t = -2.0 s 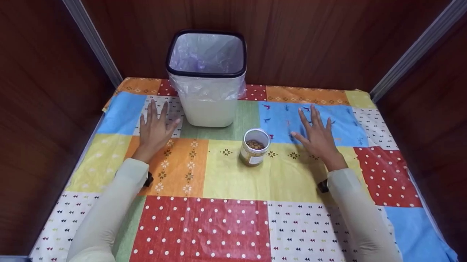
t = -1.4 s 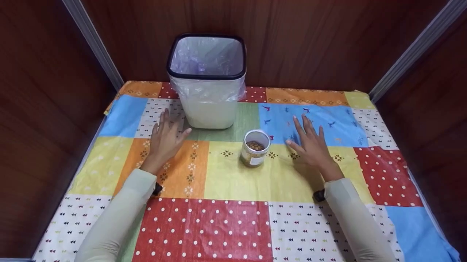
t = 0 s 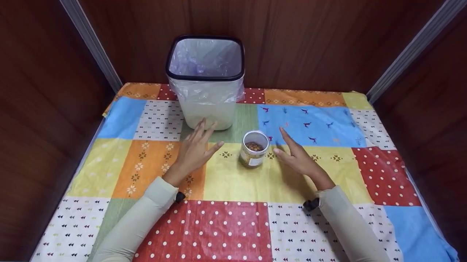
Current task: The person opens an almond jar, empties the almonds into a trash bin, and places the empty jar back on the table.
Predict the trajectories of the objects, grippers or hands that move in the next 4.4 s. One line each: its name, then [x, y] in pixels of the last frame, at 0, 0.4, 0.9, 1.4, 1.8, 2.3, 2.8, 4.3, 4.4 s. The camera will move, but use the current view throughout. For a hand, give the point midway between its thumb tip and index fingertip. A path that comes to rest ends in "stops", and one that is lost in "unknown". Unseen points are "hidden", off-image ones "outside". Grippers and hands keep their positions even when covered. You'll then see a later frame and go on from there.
left hand: [223, 130] [232, 131] [244, 134] [253, 137] [256, 138] [262, 142] stops
right hand: [282, 136] [275, 141] [268, 146] [265, 145] [264, 145] [262, 145] stops

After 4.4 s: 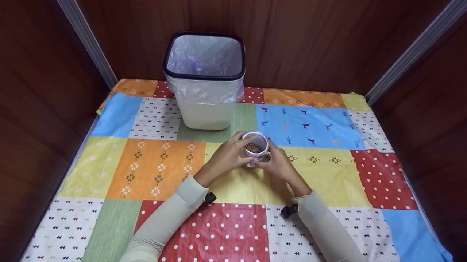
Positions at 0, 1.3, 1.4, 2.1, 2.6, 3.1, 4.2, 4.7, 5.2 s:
clear round jar lid: [255, 143] [256, 139] [256, 139] [254, 136] [252, 134] [250, 131] stops
left hand: [260, 145] [263, 142] [262, 142] [261, 138] [260, 136] [257, 133] stops
right hand: [259, 148] [263, 145] [261, 145] [261, 143] [260, 142] [262, 139] [263, 141] [264, 143] [260, 144]

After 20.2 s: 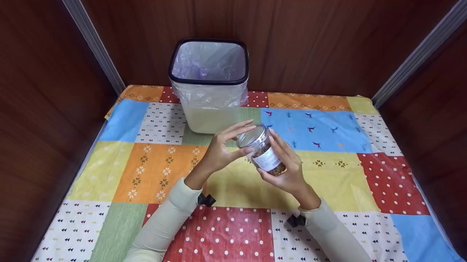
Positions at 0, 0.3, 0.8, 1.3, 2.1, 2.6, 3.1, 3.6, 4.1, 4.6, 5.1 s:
left hand: [258, 135] [256, 139] [257, 142] [256, 141] [256, 141] [256, 141] [255, 141] [255, 140] [253, 141] [252, 142] [248, 139]

